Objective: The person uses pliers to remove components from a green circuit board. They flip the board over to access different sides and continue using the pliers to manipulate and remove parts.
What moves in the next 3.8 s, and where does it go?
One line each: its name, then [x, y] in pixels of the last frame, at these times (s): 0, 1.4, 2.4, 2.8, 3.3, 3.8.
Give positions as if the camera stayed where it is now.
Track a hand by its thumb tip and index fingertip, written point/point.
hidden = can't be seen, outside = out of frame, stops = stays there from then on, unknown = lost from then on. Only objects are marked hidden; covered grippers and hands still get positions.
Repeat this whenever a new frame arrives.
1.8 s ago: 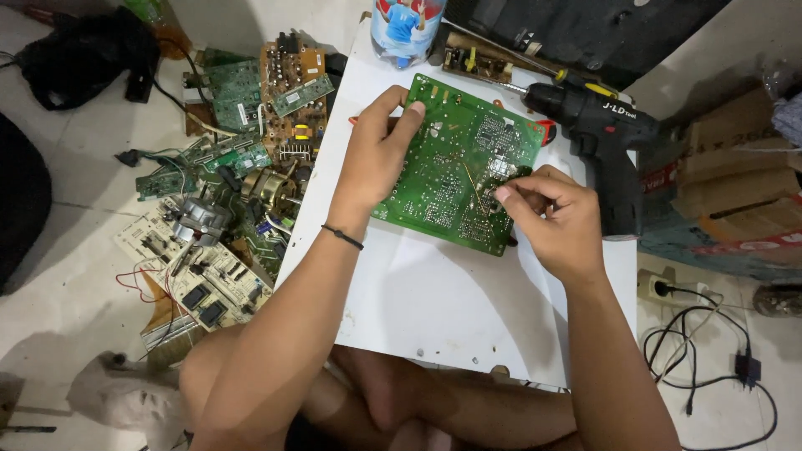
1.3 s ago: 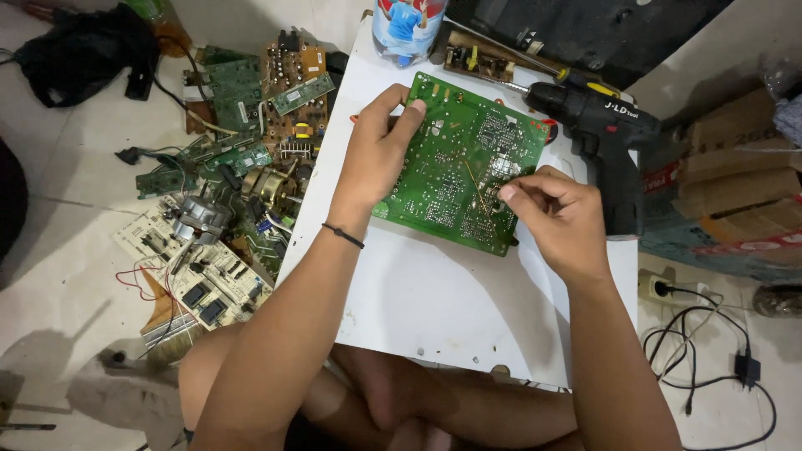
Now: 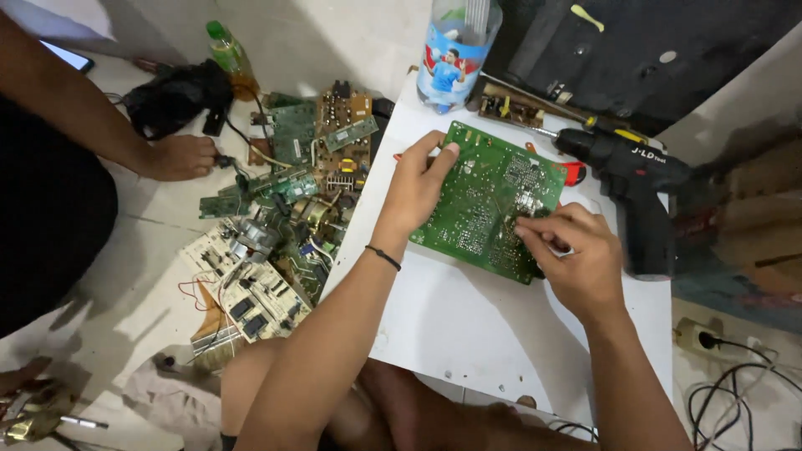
green and tan circuit board: [489, 203] [494, 196] [486, 186] [507, 172] [462, 128] [462, 120]
red-handled pliers: hidden [558, 272] [558, 272] [558, 272] [514, 230] [540, 216]
left hand: [450, 147]/[458, 158] [454, 140]/[467, 148] [402, 113]/[461, 100] [431, 147]/[492, 150] [450, 155]/[451, 142] [449, 143]/[453, 141]
right hand: [522, 226]/[520, 216] [519, 229]/[566, 197] [558, 227]/[556, 230] [553, 210]/[553, 227] [510, 254]/[521, 220] [535, 239]/[540, 226]

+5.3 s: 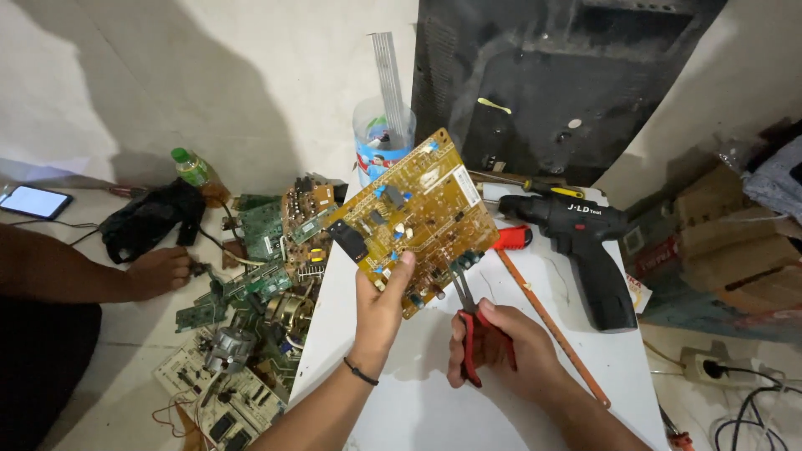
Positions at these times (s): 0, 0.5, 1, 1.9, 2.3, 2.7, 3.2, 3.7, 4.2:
red-handled pliers: [474, 322] [479, 319] [484, 313] [477, 316] [467, 316] [478, 302] [467, 305] [465, 306] [469, 317]
left hand: [408, 259]/[382, 267] [410, 267]/[383, 282] [417, 267]/[402, 308] [413, 258]/[401, 263] [413, 253]/[385, 299] [418, 255]/[385, 303] [420, 256]/[395, 296] [420, 258]/[418, 240] [427, 252]/[395, 291]
right hand: [481, 300]/[456, 337] [483, 299]/[462, 340] [488, 295]/[469, 336] [484, 308]/[476, 343] [488, 295]/[464, 328] [494, 291]/[484, 327] [476, 299]/[474, 333] [478, 303]/[472, 332] [443, 328]/[468, 345]

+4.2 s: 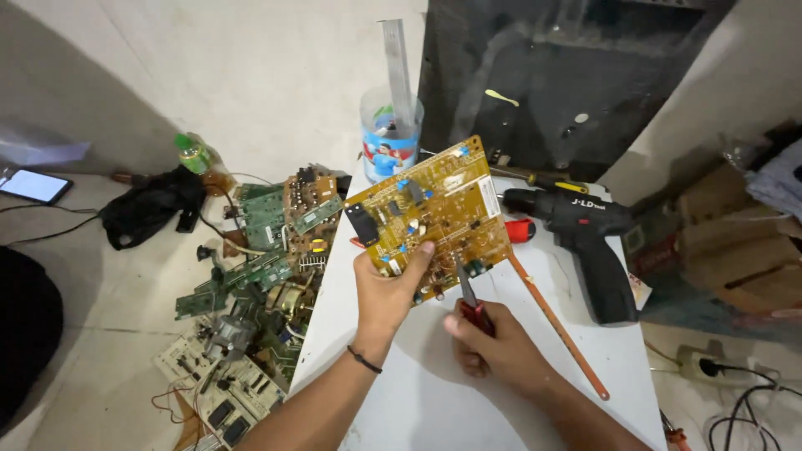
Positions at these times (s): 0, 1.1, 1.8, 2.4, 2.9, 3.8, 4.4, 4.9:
green and tan circuit board: [429, 220] [430, 219] [427, 223] [423, 220] [399, 209] [417, 218] [456, 242] [463, 249]
red-handled pliers: [471, 306] [472, 309] [463, 324] [463, 321] [519, 273] [489, 282] hidden hidden
left hand: [431, 242]/[397, 279] [425, 245]/[379, 276] [417, 243]/[368, 274] [418, 237]/[412, 253] [389, 230]/[349, 258] [400, 231]/[381, 214] [438, 253]/[422, 215] [441, 259]/[431, 218]
right hand: [444, 318]/[469, 335] [441, 343]/[479, 338] [434, 361]/[467, 355] [433, 364]/[466, 352] [522, 273]/[498, 270] [479, 282]/[487, 265] [469, 293]/[469, 287] [470, 290]/[478, 282]

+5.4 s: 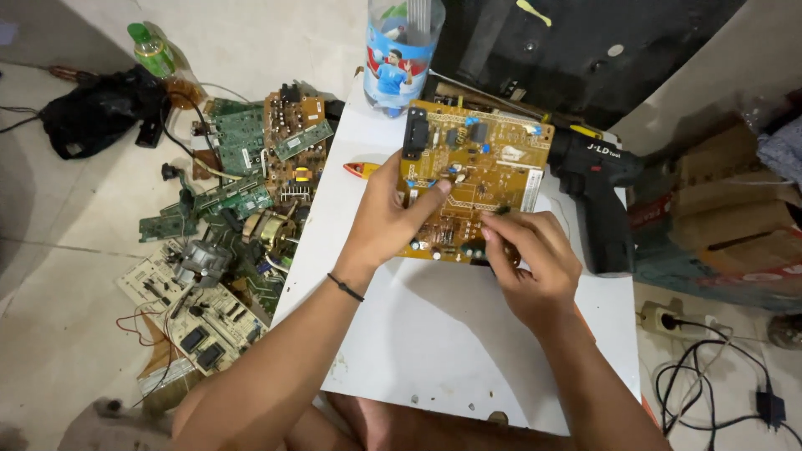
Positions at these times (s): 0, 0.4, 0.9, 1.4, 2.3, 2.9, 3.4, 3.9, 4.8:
left hand: [446, 181]/[441, 158] [419, 162]/[425, 169] [421, 167]/[428, 168] [408, 156]/[420, 155] [411, 159]/[420, 156] [423, 168]/[430, 169] [435, 179]/[440, 177] [428, 169]/[409, 200] [428, 171]/[404, 203]
right hand: [488, 221]/[480, 216] [485, 228]/[472, 227] [486, 228]/[468, 227] [490, 227]/[480, 227] [483, 231]/[476, 235] [482, 236]/[474, 241] [482, 236]/[473, 238] [484, 233]/[487, 220] [470, 243]/[482, 232]

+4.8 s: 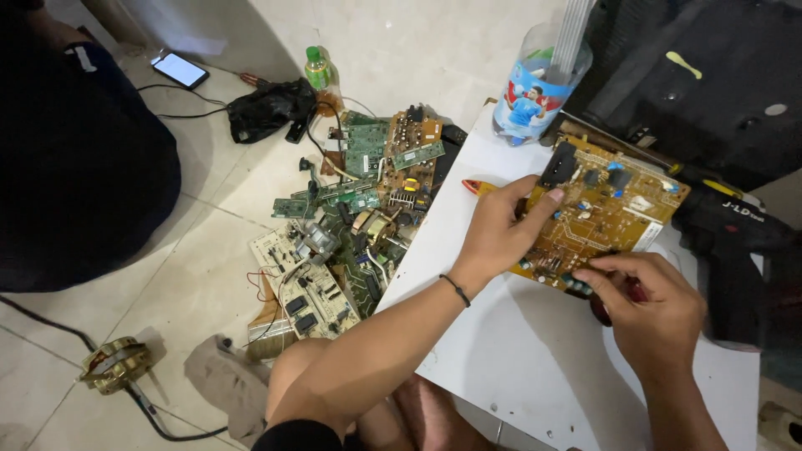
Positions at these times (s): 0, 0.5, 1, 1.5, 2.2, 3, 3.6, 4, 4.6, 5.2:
green and tan circuit board: [598, 218] [601, 218] [616, 217] [614, 221] [606, 226] [609, 234] [589, 214] [595, 212] [576, 229] [563, 205]
left hand: [559, 193]/[527, 218] [558, 194]/[526, 219] [563, 193]/[525, 218] [555, 185]/[521, 214] [546, 180]/[536, 205] [545, 189]/[550, 193] [526, 178]/[534, 176] [538, 181]/[545, 183] [526, 181]/[546, 154] [509, 152]/[528, 132]
right hand: [580, 271]/[595, 262] [579, 265]/[605, 264] [591, 263]/[650, 236] [589, 264]/[607, 239] [616, 267]/[611, 236] [599, 283]/[604, 266] [633, 267]/[623, 260] [615, 261]/[602, 259] [634, 253]/[635, 239] [601, 267]/[689, 214]

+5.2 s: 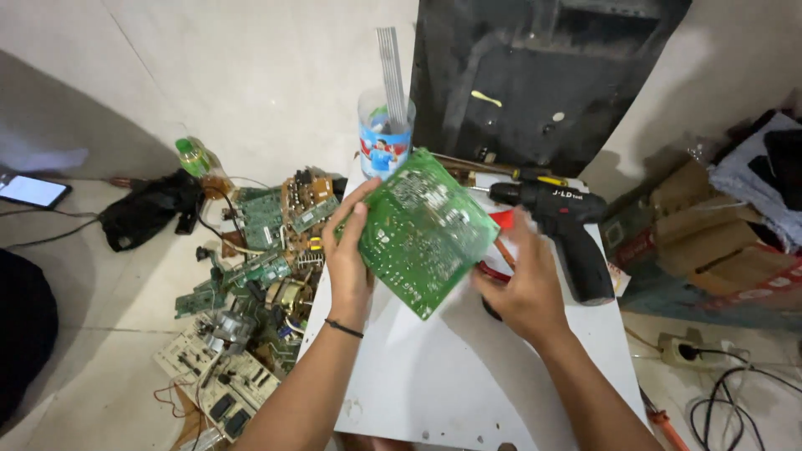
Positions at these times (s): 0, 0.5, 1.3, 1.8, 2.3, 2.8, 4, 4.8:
green and tan circuit board: [420, 233] [409, 220] [413, 232] [423, 228] [421, 236] [423, 239] [424, 235] [426, 283]
red-handled pliers: [490, 276] [504, 244] [472, 277] [478, 272] [470, 270] [472, 275] [532, 243] [509, 249]
left hand: [360, 202]/[374, 181] [338, 202]/[353, 182] [358, 203]/[379, 185] [368, 202]/[368, 183] [380, 206]/[366, 204] [382, 205]/[363, 216] [386, 207]/[365, 194] [412, 215]/[413, 214]
right hand: [475, 273]/[520, 212] [497, 256]/[503, 236] [486, 259]/[450, 270] [487, 252]/[460, 269] [480, 258]/[457, 280] [473, 265]/[460, 283] [493, 254]/[509, 234] [520, 238]/[497, 235]

